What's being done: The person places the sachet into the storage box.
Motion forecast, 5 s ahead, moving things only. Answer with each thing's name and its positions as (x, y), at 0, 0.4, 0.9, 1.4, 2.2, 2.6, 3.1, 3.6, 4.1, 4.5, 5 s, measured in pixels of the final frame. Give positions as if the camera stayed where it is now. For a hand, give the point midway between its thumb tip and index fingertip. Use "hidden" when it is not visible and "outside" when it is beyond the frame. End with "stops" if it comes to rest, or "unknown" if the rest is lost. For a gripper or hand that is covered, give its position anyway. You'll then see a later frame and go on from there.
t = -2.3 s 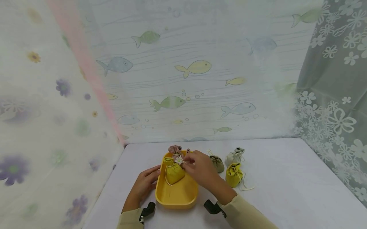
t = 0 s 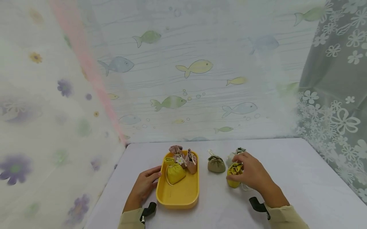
yellow drawstring sachet: (234, 176) (234, 176) (234, 176) (233, 175) (227, 173) (223, 171) (216, 171) (207, 170) (197, 170) (191, 173) (188, 177)
right hand: (228, 170) (230, 168) (232, 166) (232, 164) (225, 161) (221, 160) (214, 160) (204, 159) (195, 157) (188, 160) (185, 164)

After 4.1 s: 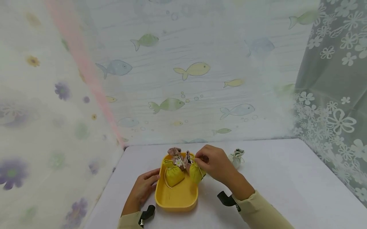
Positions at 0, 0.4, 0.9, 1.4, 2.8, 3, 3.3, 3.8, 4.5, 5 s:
yellow drawstring sachet: (196, 172) (189, 175) (187, 179) stops
right hand: (193, 159) (186, 162) (184, 166) (185, 170) (194, 165) (200, 164) (207, 161) (210, 162) (212, 163) (214, 160)

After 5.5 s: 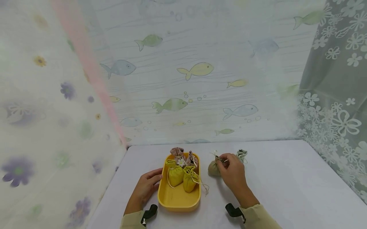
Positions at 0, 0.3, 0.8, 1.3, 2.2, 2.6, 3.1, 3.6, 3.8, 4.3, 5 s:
olive green drawstring sachet: (214, 168) (214, 166) (211, 167) (207, 164) (197, 166) (188, 170) (174, 179) (171, 188) (170, 190) (170, 191) (173, 194)
right hand: (217, 159) (217, 158) (212, 159) (209, 157) (197, 157) (189, 160) (173, 168) (169, 180) (168, 183) (167, 185) (172, 182)

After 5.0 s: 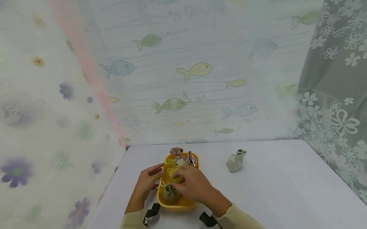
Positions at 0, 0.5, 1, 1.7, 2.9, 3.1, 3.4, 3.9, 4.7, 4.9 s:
pale gray drawstring sachet: (236, 162) (236, 162) (236, 162) (236, 162) (234, 163) (234, 163) (234, 163) (233, 164) (228, 164) (225, 165)
right hand: (171, 182) (190, 172) (212, 160) (233, 151) (236, 155) (237, 155) (238, 154) (235, 153) (229, 154) (226, 154)

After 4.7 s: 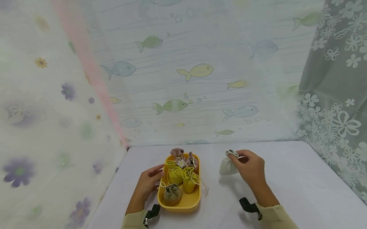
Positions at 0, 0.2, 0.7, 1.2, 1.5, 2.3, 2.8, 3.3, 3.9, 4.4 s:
pale gray drawstring sachet: (229, 164) (226, 165) (221, 167) (208, 173) (204, 176) (191, 187) (189, 193) (187, 195) (189, 197) hidden
right hand: (229, 155) (227, 155) (221, 157) (209, 164) (205, 167) (190, 179) (186, 184) (185, 189) (186, 190) unknown

